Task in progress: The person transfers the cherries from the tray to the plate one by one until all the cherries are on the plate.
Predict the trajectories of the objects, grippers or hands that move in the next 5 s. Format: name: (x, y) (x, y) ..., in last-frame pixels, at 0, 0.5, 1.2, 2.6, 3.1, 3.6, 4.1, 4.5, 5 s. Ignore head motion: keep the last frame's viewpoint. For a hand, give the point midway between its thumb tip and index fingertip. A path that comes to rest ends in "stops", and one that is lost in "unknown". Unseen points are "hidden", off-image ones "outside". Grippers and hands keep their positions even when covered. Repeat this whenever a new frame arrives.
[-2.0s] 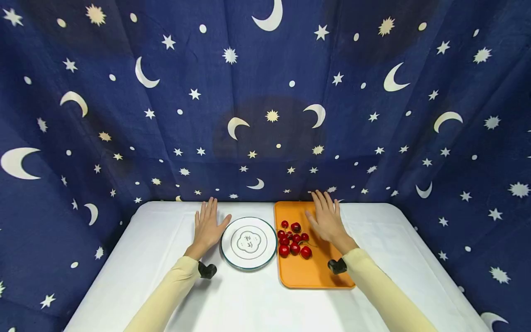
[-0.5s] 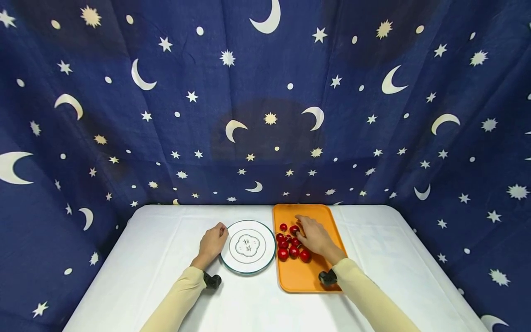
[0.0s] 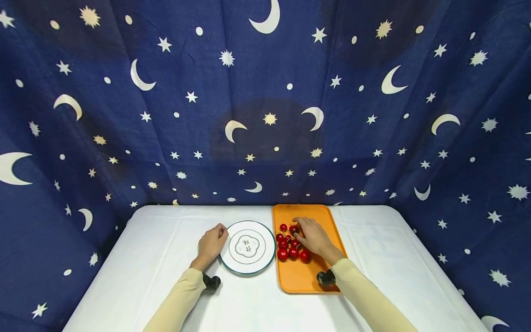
large dark red cherry: (294, 230) (295, 229) (290, 225) (271, 231) (266, 235) (262, 237) stops
right hand: (303, 229) (303, 231) (299, 227) (278, 232) (273, 237) (269, 239) (268, 236) (283, 222) (292, 224)

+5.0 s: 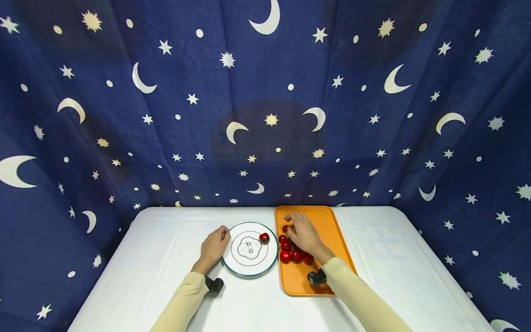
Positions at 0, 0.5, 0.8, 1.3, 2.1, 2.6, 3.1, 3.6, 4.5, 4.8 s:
small red cherry: (285, 229) (285, 229) hidden hidden (286, 231) (283, 231) (278, 230) (272, 233) (267, 238) (267, 238)
right hand: (295, 225) (294, 235) (295, 235) (295, 233) (294, 231) (290, 227) (286, 227) (283, 232) (282, 235) (287, 233)

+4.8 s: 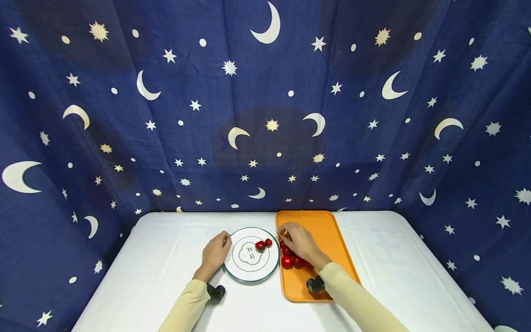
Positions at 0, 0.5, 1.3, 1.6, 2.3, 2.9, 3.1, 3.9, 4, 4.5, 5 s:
small red cherry: hidden hidden (287, 240) (286, 237) (284, 230) (273, 233) (270, 234) (262, 239) (233, 250) stops
right hand: (288, 237) (293, 237) (292, 243) (295, 238) (296, 227) (286, 229) (284, 230) (282, 236) (283, 236) (292, 240) (292, 246)

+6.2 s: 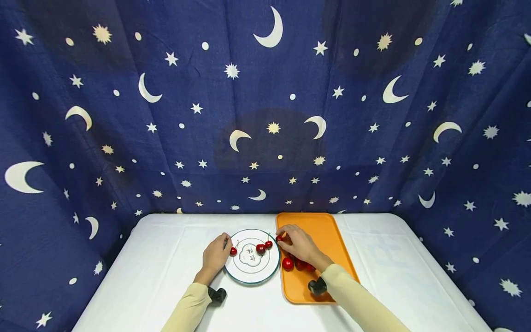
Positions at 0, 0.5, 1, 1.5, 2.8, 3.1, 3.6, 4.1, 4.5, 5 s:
small red cherry: (280, 238) (274, 245) (272, 246) (270, 252) stops
small red cherry: hidden hidden hidden hidden hidden hidden (308, 244) (304, 238) (295, 238) (286, 238)
right hand: (286, 240) (281, 247) (279, 247) (287, 245) (312, 247) (312, 249) (312, 248) (308, 242) (301, 240) (291, 242)

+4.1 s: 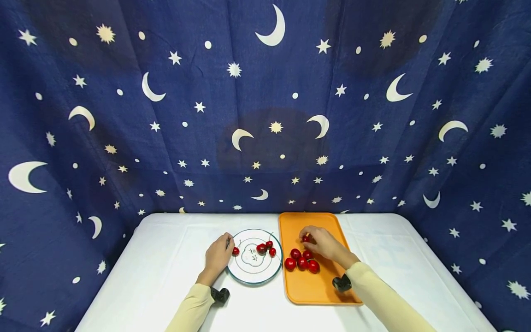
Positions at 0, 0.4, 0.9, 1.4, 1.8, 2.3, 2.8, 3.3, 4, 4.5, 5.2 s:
small red cherry: (306, 238) (298, 238) (289, 238) (280, 242) (276, 244) stops
large bright red cherry: (290, 264) (290, 264) (290, 264) (290, 264) (290, 264) (290, 264) (290, 264) (290, 264) (291, 262) (291, 253) (286, 246)
right hand: (311, 243) (304, 240) (293, 242) (285, 245) (281, 247) (281, 247) (294, 244) (298, 247) (296, 263) (297, 257) (293, 248)

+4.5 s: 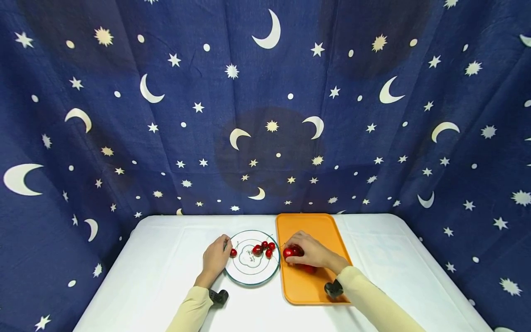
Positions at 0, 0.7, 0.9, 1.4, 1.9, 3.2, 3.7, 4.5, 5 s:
large bright red cherry: (288, 253) (283, 246) (281, 247) (277, 249) (273, 251) stops
large dark red cherry: hidden hidden hidden hidden hidden (298, 250) (297, 246) (284, 239) (277, 240)
right hand: (294, 257) (290, 248) (288, 250) (284, 252) (281, 253) (300, 252) (299, 250) (287, 241) (280, 241)

